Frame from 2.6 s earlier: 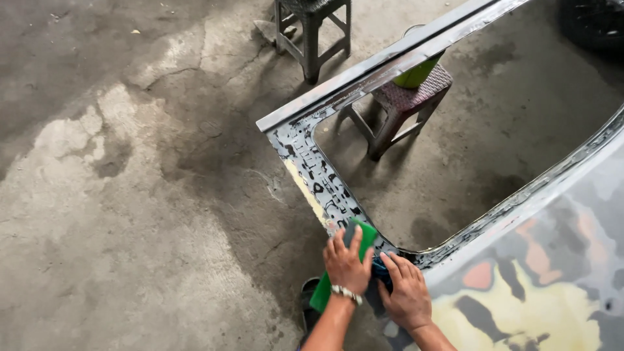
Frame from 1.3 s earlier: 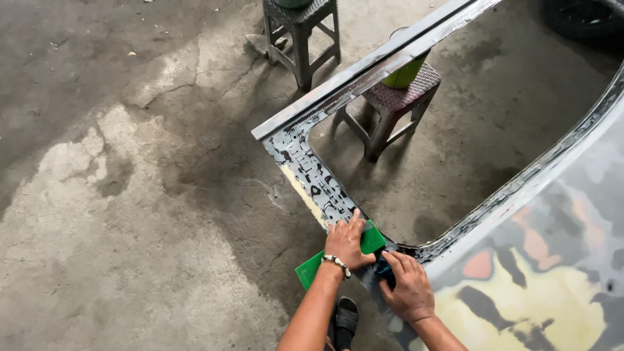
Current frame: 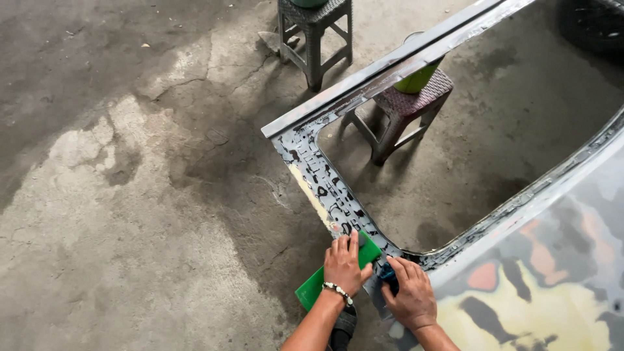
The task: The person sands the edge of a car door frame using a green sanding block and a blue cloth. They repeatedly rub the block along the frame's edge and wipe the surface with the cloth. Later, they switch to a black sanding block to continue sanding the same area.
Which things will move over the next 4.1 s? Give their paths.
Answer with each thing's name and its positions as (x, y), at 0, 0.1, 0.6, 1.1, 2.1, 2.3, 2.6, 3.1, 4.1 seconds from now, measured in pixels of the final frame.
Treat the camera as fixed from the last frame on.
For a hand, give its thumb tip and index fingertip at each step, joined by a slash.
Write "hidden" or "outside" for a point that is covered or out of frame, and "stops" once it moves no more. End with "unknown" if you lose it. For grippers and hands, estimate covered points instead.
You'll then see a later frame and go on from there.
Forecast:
green sanding block with black sandpaper: (338, 270) (331, 254) (330, 250) (340, 268) (344, 272) (330, 256) (334, 257) (306, 217) (319, 238)
blue cloth: (387, 273) (388, 273) (385, 269) (386, 272) (385, 266) (388, 264) (362, 226) (345, 216) (345, 219)
left hand: (371, 267)/(354, 231) (358, 239)/(340, 213) (357, 233)/(343, 213) (365, 255)/(350, 228) (362, 259)/(345, 235) (348, 231)/(330, 213) (348, 235)/(331, 216) (314, 194)/(296, 182) (326, 211)/(308, 196)
right hand: (385, 285)/(390, 257) (385, 284)/(389, 256) (382, 282)/(388, 256) (383, 281)/(388, 254) (381, 278)/(386, 252) (381, 270)/(389, 244) (356, 236)/(357, 216) (342, 224)/(340, 208) (341, 224)/(340, 211)

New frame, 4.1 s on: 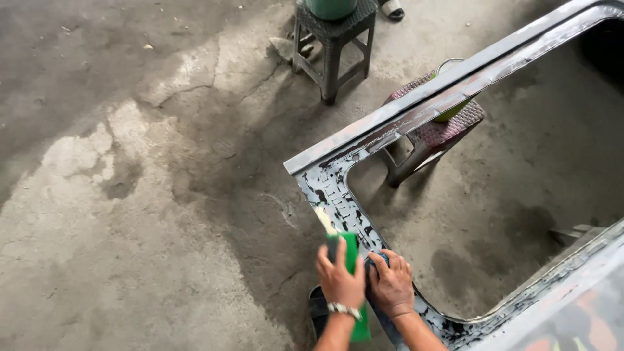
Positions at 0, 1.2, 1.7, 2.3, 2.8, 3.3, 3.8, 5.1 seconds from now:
green sanding block with black sandpaper: (348, 285) outside outside outside outside outside outside outside
blue cloth: (376, 261) (417, 329) stops
left hand: (357, 253)/(337, 234) (404, 337)/(385, 314) (391, 343)/(386, 318) outside/(391, 326) outside/(389, 332) outside/(392, 333) outside/(395, 332) (390, 349)/(396, 323)
right hand: (372, 267)/(371, 253) (414, 332)/(414, 316) (417, 336)/(417, 320) (420, 333)/(420, 318) (420, 332)/(420, 317) (420, 333)/(420, 318) (419, 329)/(419, 314) (417, 336)/(417, 320)

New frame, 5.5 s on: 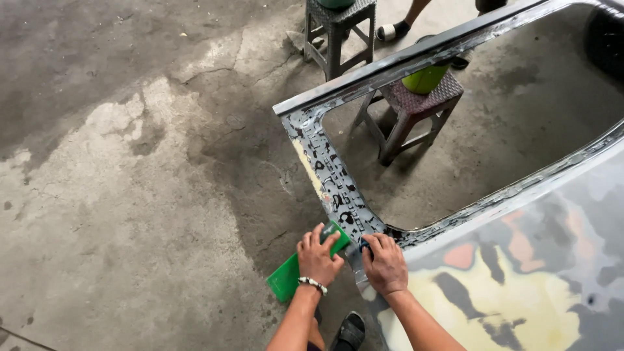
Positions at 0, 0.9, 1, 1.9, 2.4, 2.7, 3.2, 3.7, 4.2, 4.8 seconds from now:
green sanding block with black sandpaper: (308, 261) (316, 276) (310, 266) (314, 271) (308, 262) (305, 256) (308, 247) (298, 228) (304, 212) (286, 208)
blue cloth: (366, 247) (365, 250) (366, 247) (367, 248) (366, 247) (363, 250) (364, 244) (359, 249) (356, 249) (343, 219)
left hand: (339, 261)/(344, 238) (341, 273)/(349, 252) (342, 274)/(347, 253) (340, 274)/(347, 252) (337, 272)/(344, 249) (331, 260)/(336, 237) (329, 244)/(335, 222) (324, 227)/(326, 205) (326, 213)/(326, 191) (296, 191)/(288, 176)
right hand: (365, 251)/(365, 237) (364, 251)/(366, 238) (364, 252)/(367, 238) (364, 251)/(366, 237) (364, 252)/(365, 239) (364, 251)/(365, 238) (362, 248)/(363, 235) (360, 253)/(362, 240) (354, 266)/(354, 249) (303, 164)/(303, 155)

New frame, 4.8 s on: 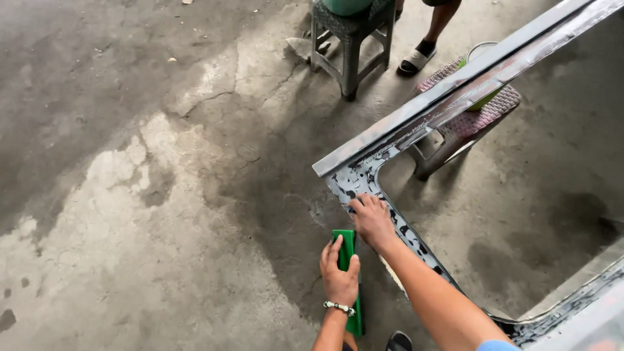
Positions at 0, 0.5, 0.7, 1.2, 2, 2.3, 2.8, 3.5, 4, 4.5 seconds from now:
green sanding block with black sandpaper: (348, 281) (321, 243) (338, 268) (335, 254) (369, 290) (376, 295) (369, 272) (369, 273) (367, 270) (360, 248)
blue cloth: (418, 284) (398, 254) (395, 247) (397, 248) (397, 243) (399, 246) (406, 251) (404, 260) stops
left hand: (355, 257)/(340, 237) (346, 231)/(344, 209) (363, 256)/(361, 232) (358, 240)/(348, 219) (384, 269)/(372, 245) (390, 274)/(378, 251) (387, 261)/(375, 234) (389, 257)/(377, 235) (389, 254)/(377, 233) (383, 227)/(369, 207)
right hand: (352, 217)/(351, 207) (396, 265)/(397, 244) (391, 256)/(392, 237) (390, 261)/(393, 240) (392, 253)/(393, 234) (397, 253)/(400, 235) (401, 260)/(417, 235) (398, 268)/(412, 239) stops

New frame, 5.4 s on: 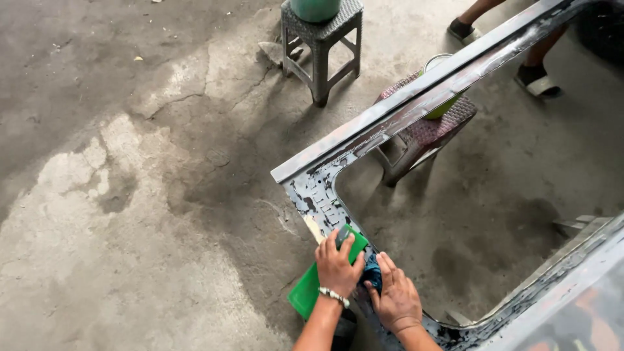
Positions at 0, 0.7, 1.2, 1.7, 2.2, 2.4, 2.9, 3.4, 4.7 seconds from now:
green sanding block with black sandpaper: (329, 273) (331, 268) (322, 246) (335, 280) (333, 271) (340, 286) (340, 280) (345, 288) (332, 272)
blue cloth: (371, 269) (370, 267) (370, 269) (375, 274) (379, 274) (386, 275) stops
left hand: (361, 248)/(352, 229) (363, 247)/(358, 228) (355, 233)/(351, 216) (368, 260)/(365, 242) (369, 257)/(364, 239) (375, 268)/(371, 248) (375, 266)/(370, 248) (376, 270)/(373, 250) (358, 246)/(346, 230)
right hand: (367, 284)/(381, 255) (366, 282)/(378, 253) (366, 282)/(378, 252) (369, 289)/(379, 255) (378, 284)/(387, 260) (383, 283)/(391, 266) (383, 279)/(391, 263) (385, 279)/(392, 262) (380, 280)/(392, 261)

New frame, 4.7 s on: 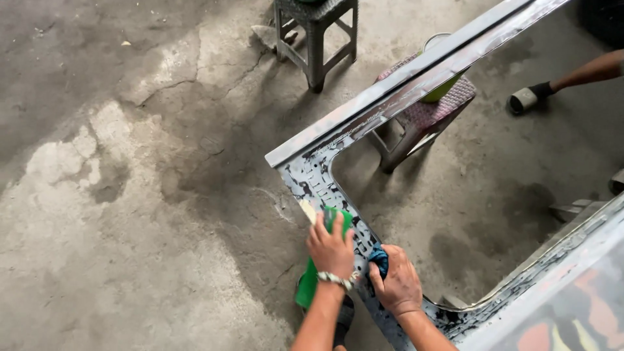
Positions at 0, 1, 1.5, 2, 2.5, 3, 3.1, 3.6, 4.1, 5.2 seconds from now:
green sanding block with black sandpaper: (324, 257) (329, 273) (333, 252) (369, 236) (352, 245) (348, 248) (355, 249) (367, 250) stops
blue cloth: (378, 260) (391, 262) (372, 257) (350, 250) hidden hidden hidden hidden (337, 254) (330, 247)
left hand: (351, 231)/(339, 215) (334, 251)/(317, 231) (337, 238)/(311, 219) (336, 243)/(329, 224) (308, 243)/(346, 222) (299, 237)/(344, 209) (309, 241)/(347, 219) (328, 248)/(352, 230) (348, 258)/(332, 247) (338, 242)/(322, 218)
right hand: (372, 265)/(385, 246) (386, 260)/(398, 243) (349, 264)/(342, 235) (354, 242)/(371, 203) (337, 261)/(351, 216) (337, 266)/(347, 227) (334, 276)/(350, 225) (355, 250)/(362, 221) (354, 239)/(358, 213) (338, 234)/(337, 211)

